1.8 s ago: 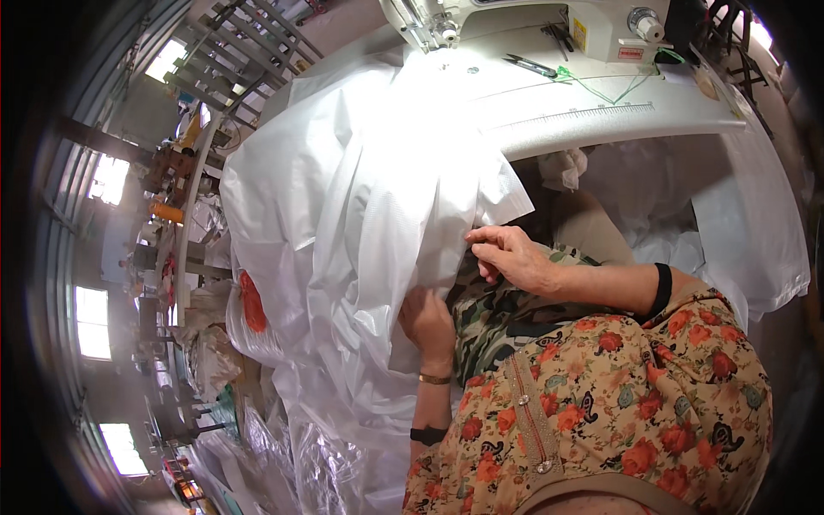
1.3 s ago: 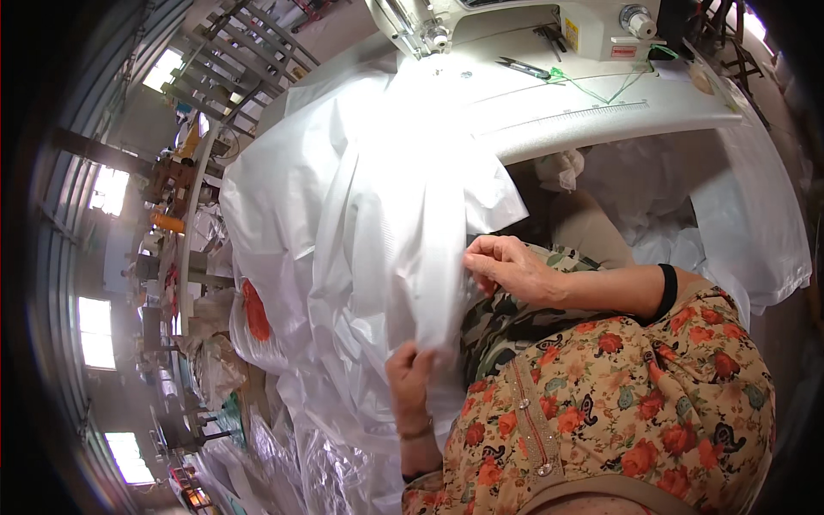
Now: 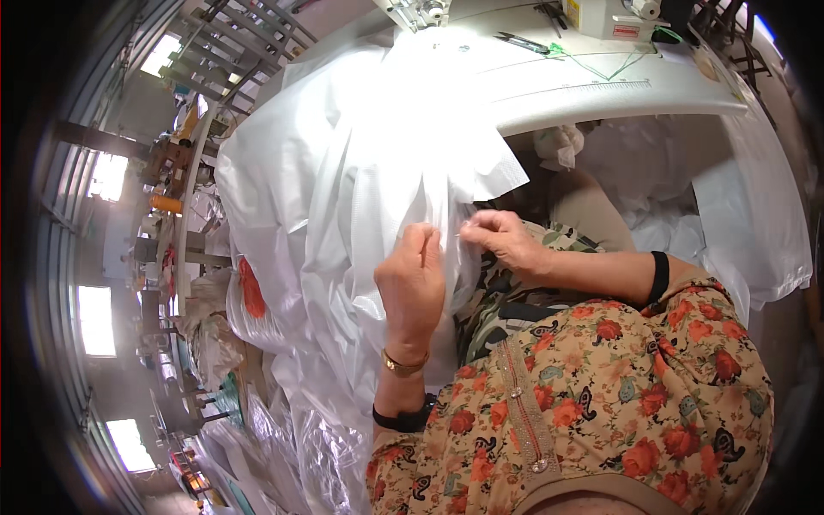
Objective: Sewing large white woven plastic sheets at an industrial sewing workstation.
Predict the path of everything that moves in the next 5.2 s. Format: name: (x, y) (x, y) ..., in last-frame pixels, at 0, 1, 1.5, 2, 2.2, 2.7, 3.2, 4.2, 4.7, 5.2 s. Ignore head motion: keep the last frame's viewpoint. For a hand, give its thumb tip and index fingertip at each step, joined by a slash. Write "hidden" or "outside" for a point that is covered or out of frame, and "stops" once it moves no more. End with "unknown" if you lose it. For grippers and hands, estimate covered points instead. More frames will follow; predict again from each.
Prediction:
large white woven plastic sheet: (354, 206) (354, 202) (344, 217) (335, 230) (327, 216) (340, 213) (353, 220) (355, 226) (347, 218) (349, 219)
left hand: (433, 239)/(431, 232) (443, 225)/(445, 236) (467, 218)/(464, 182) (434, 173)/(444, 194) (394, 166)/(394, 180) (461, 206)/(453, 218) (499, 190)/(497, 205) (504, 190)/(501, 206) (493, 180)/(486, 192) (490, 155)/(489, 170)
right hand: (465, 232)/(465, 239) (501, 209)/(508, 210) (466, 184)/(464, 176) (468, 199)/(454, 192) (445, 138)/(444, 137) (479, 258)/(475, 251) (443, 72)/(449, 68) (452, 76)/(456, 74) (459, 92)/(459, 90) (459, 76)/(466, 77)

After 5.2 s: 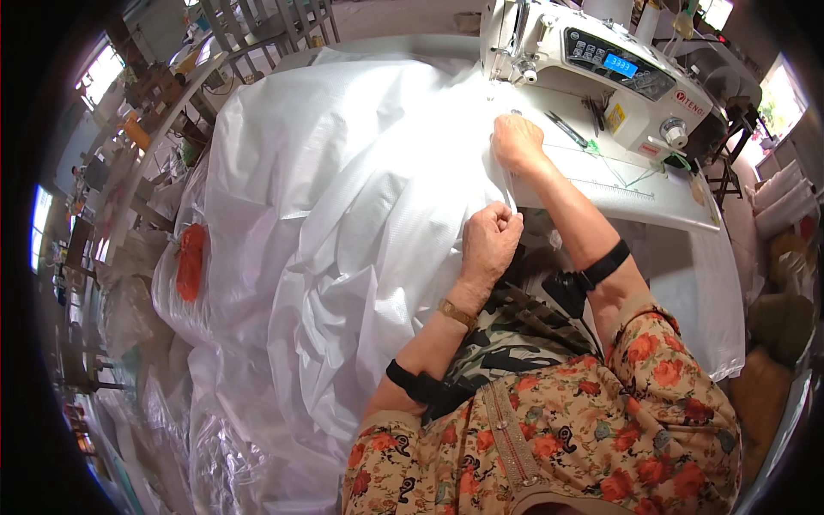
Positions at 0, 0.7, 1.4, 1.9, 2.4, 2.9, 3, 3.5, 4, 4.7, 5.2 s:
large white woven plastic sheet: (345, 228) (339, 225) (342, 235) (339, 238) (341, 233) (337, 230) (335, 232) (340, 230) (343, 227) (335, 202) (350, 189)
left hand: (516, 216)/(508, 229) (505, 190)/(499, 197) (469, 256)/(464, 257) (521, 223)/(502, 213) (509, 183)/(501, 192) (507, 170)/(508, 178) (505, 169)/(508, 177) (509, 205)/(509, 220) (506, 198)/(501, 199) (480, 128)/(477, 127) (480, 172)/(482, 156)
right hand: (500, 134)/(503, 137) (494, 133)/(496, 135) (497, 127)/(502, 130) (498, 130)/(504, 134) (496, 131)/(501, 133) (497, 134)/(499, 134) (497, 134)/(499, 134) (504, 145)/(507, 146) (506, 168)/(508, 165) (500, 172)/(499, 171) (496, 174)/(496, 171)

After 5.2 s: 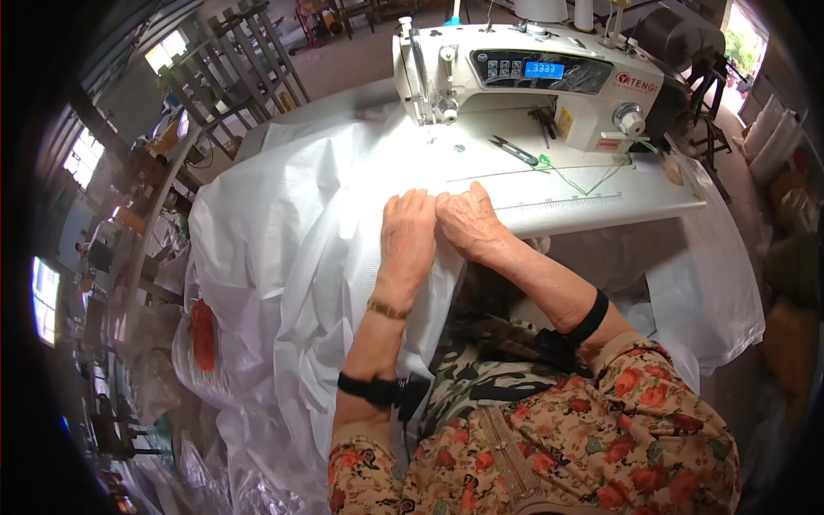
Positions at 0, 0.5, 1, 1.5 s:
large white woven plastic sheet: (315, 264) (306, 265) (298, 270) (318, 291)
left hand: (431, 219)/(429, 202) (394, 208)/(392, 188) (388, 186)/(386, 180) (445, 294)/(427, 280)
right hand: (447, 216)/(447, 213) (438, 205)/(440, 207) (432, 173)/(437, 174) (441, 162)/(443, 158)

